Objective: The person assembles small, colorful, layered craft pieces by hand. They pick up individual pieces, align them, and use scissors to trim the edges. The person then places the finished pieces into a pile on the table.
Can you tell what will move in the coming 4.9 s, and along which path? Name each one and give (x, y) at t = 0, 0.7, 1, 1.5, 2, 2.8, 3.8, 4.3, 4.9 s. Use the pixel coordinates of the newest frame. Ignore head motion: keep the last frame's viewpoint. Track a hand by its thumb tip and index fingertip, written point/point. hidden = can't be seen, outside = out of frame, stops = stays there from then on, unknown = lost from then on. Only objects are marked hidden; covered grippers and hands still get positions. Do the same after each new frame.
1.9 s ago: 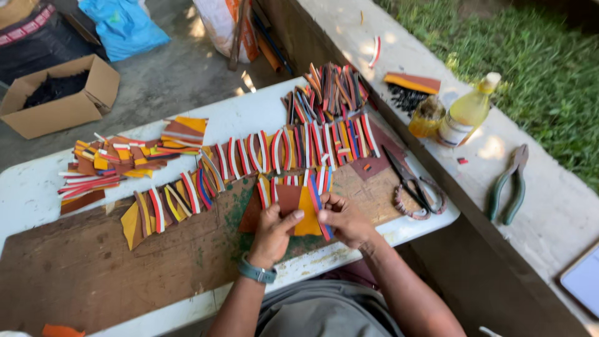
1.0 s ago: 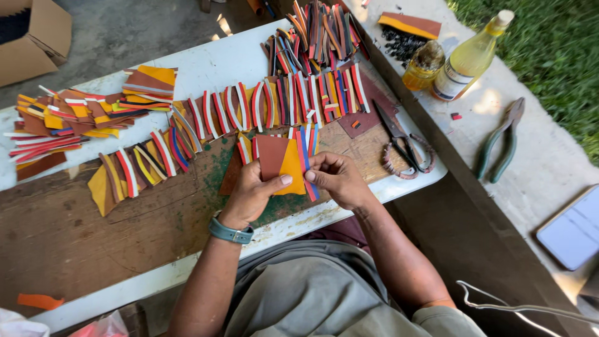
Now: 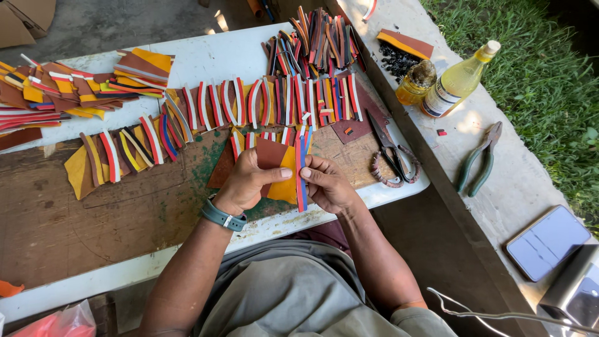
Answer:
brown and yellow leather piece with red-blue strip: (283, 173) (280, 184) (282, 186) (283, 184) (280, 185) (283, 189) (288, 189) (285, 153) (282, 152)
right hand: (305, 169)/(297, 164) (298, 179)/(303, 174) (304, 175)/(305, 168) (303, 171)/(303, 170) (298, 172)/(302, 175) (303, 168)/(305, 164) (300, 163)/(303, 163) (322, 164)/(311, 159) (303, 175)/(302, 167)

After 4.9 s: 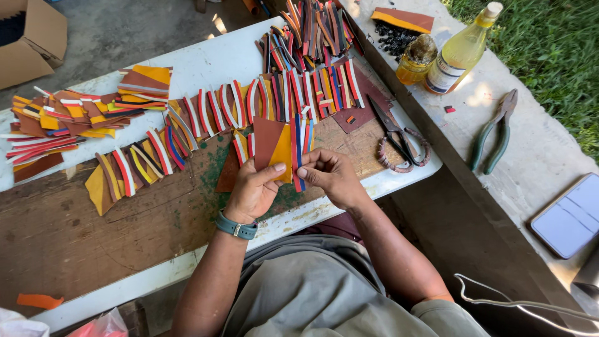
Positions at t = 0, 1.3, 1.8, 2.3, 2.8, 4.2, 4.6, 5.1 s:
left hand: (279, 164)/(283, 146) (285, 165)/(279, 149) (287, 162)/(277, 151) (284, 159)/(273, 150) (282, 172)/(272, 137) (288, 170)/(278, 141) (289, 167)/(279, 144) (292, 179)/(282, 138)
right hand: (302, 171)/(301, 163) (304, 164)/(303, 167) (301, 162)/(302, 166) (296, 158)/(300, 163) (301, 171)/(297, 165) (300, 172)/(302, 169) (299, 169)/(303, 167) (308, 178)/(307, 166)

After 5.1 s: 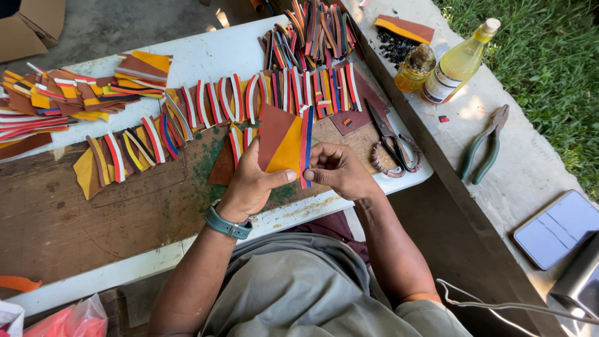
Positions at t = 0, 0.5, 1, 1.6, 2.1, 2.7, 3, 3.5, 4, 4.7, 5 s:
brown and yellow leather piece with red-blue strip: (285, 142) (282, 147) (315, 162) (322, 164) (321, 161) (321, 162) (321, 160) (326, 155) stops
left hand: (291, 175)/(284, 133) (295, 172)/(279, 147) (312, 158)/(315, 141) (319, 168)/(321, 153) (317, 166)/(320, 152) (317, 166)/(320, 151) (319, 166)/(322, 150) (317, 168)/(324, 147) stops
right hand: (306, 176)/(305, 164) (297, 176)/(301, 163) (347, 161)/(345, 155) (335, 147)/(332, 148) (331, 147)/(330, 146) (330, 150)/(330, 148) (334, 151)/(331, 151) (338, 156)/(337, 153) (337, 168)/(334, 165) stops

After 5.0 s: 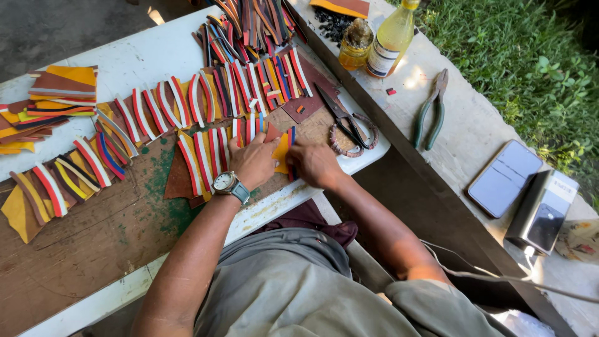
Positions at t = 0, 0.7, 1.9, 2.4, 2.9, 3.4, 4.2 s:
right hand: (293, 162)/(291, 160) (294, 173)/(290, 168) (292, 143)/(290, 142) (288, 151)/(286, 149) (293, 155)/(289, 152) (293, 155)/(290, 153) (305, 180)/(292, 175)

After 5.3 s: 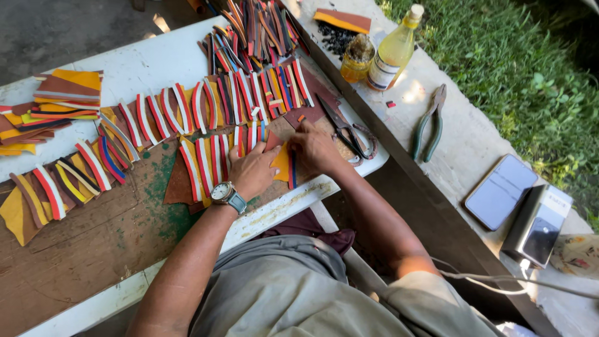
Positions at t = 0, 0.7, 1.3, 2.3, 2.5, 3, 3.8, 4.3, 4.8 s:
brown and yellow leather piece with red-blue strip: (282, 160) (282, 161) (281, 161) (265, 146) (262, 145) (211, 144) (239, 156) (245, 140) (221, 119)
scissors with wrapped handles: (343, 130) (343, 130) (343, 130) (343, 130) (343, 130) (338, 132) (334, 131) (312, 127) (302, 130)
left hand: (276, 171)/(277, 148) (277, 171)/(278, 148) (276, 172)/(277, 149) (257, 151)/(233, 119) (258, 152)/(247, 134) (223, 150)/(213, 134) (230, 174)/(234, 146) (260, 186)/(263, 141) (240, 130)/(237, 115)
right hand: (293, 148)/(288, 146) (294, 150)/(287, 145) (306, 151)/(290, 136) (289, 175)/(296, 151) (280, 157)/(279, 159) (351, 155)/(352, 129) (320, 156)/(327, 146) (284, 138)/(299, 134) (273, 152)/(296, 153)

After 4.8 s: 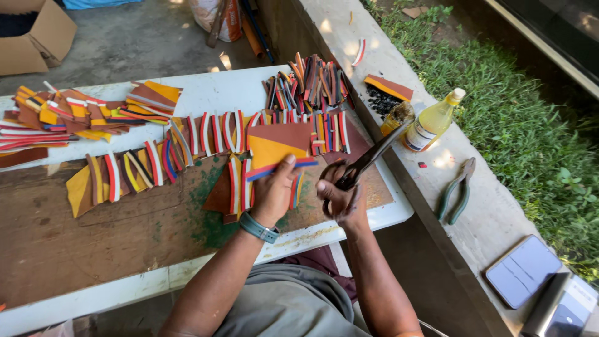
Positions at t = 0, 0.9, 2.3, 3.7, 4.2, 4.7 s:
brown and yellow leather piece with red-blue strip: (278, 148) (288, 136) (298, 141) (163, 99) (154, 103) (154, 103)
scissors with wrapped handles: (357, 170) (314, 186) (317, 192) (373, 177) (361, 174) (371, 182)
left hand: (292, 160)/(290, 147) (305, 150)/(305, 144) (312, 155)/(310, 149) (169, 116)/(154, 115) (148, 135)/(126, 125) (236, 203)/(227, 200)
right hand: (316, 185)/(335, 190) (300, 196)/(302, 194) (301, 196)/(304, 207) (374, 196)/(385, 182) (357, 182)/(366, 167) (253, 223)/(244, 200)

